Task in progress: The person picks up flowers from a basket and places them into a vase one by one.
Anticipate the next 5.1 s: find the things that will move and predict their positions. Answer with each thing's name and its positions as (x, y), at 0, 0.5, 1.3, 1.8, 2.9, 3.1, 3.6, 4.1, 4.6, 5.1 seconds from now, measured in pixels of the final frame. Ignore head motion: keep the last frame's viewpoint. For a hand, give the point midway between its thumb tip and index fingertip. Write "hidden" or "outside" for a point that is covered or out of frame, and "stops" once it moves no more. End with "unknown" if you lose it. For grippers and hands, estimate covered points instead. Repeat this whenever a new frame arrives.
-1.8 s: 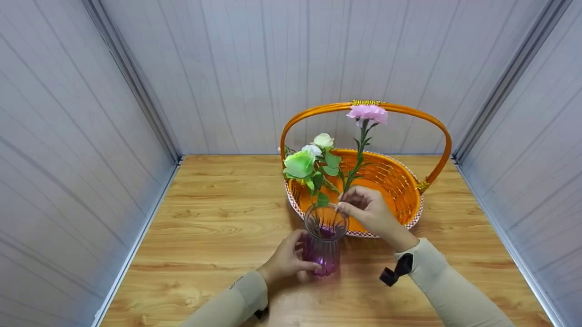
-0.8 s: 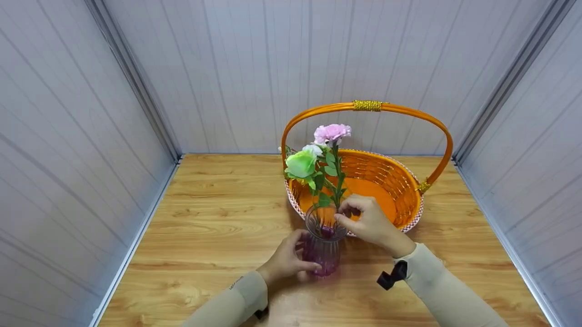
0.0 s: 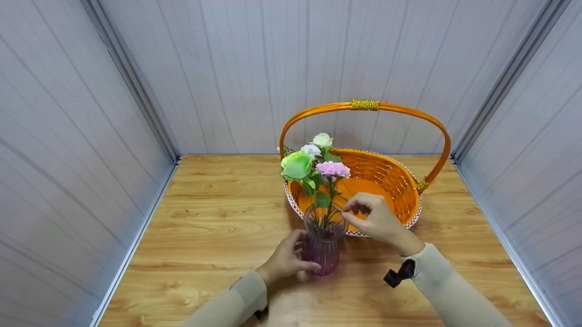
right hand: (341, 213) (352, 209) (361, 207) (362, 208) (353, 195) (352, 195) (351, 198) (351, 199) (355, 196) (359, 191)

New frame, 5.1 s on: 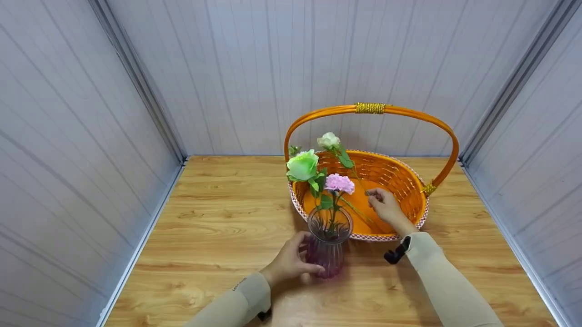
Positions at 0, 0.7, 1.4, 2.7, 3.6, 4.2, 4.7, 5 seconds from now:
cream rose with leafy stem: (329, 142) (334, 128) (333, 123) (394, 123) (435, 139) (469, 142) (500, 139) (513, 132)
right hand: (364, 194) (370, 188) (371, 187) (364, 198) (363, 214) (372, 208) (383, 197) (389, 192)

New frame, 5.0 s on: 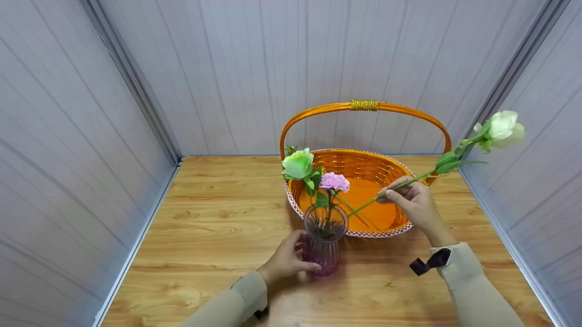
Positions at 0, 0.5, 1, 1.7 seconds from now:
cream rose with leafy stem: (504, 129) (506, 112) (446, 102) (393, 94)
right hand: (384, 190) (384, 184) (360, 199) (343, 201)

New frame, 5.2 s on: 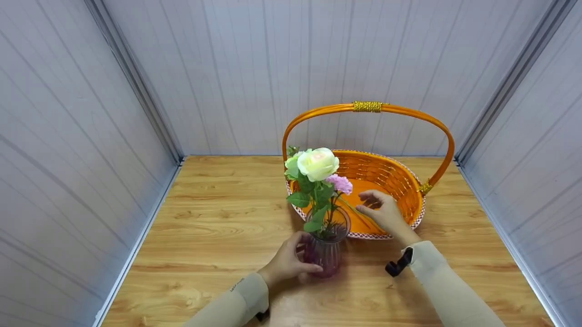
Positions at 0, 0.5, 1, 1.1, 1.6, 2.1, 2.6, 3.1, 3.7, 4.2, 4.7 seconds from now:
white flower with bud: hidden hidden hidden hidden hidden hidden (314, 148) (319, 142) (330, 130) (344, 118) (353, 117)
right hand: (354, 200) (349, 200) (346, 200) (346, 201) (345, 202) (346, 202) (348, 198) (353, 191) (361, 187) (367, 180) (372, 180)

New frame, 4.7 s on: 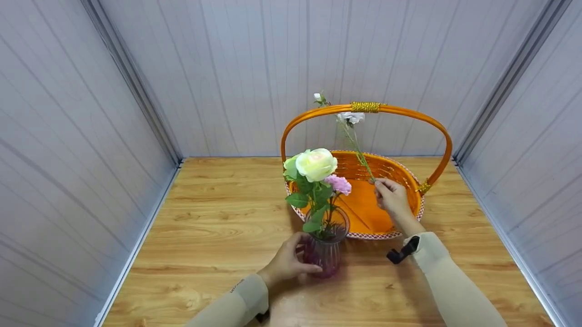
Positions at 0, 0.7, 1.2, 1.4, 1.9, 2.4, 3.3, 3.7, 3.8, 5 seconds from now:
white flower with bud: (351, 117) (365, 125) (384, 133) (394, 139) (400, 144) (403, 153) (423, 172) (434, 172) (436, 172) (473, 151)
right hand: (370, 180) (370, 184) (362, 197) (363, 199) (364, 206) (362, 218) (365, 233) (369, 232) (370, 232) (384, 211)

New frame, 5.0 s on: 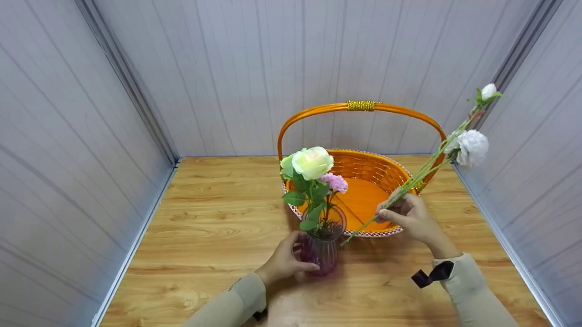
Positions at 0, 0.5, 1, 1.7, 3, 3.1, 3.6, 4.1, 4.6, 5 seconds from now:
white flower with bud: (467, 148) (493, 137) (519, 134) (455, 135) (370, 133) (373, 135) (357, 164) (362, 180) stops
right hand: (381, 209) (389, 196) (393, 190) (359, 200) (337, 209) (337, 209) (335, 212) (336, 214) (347, 211) (354, 205)

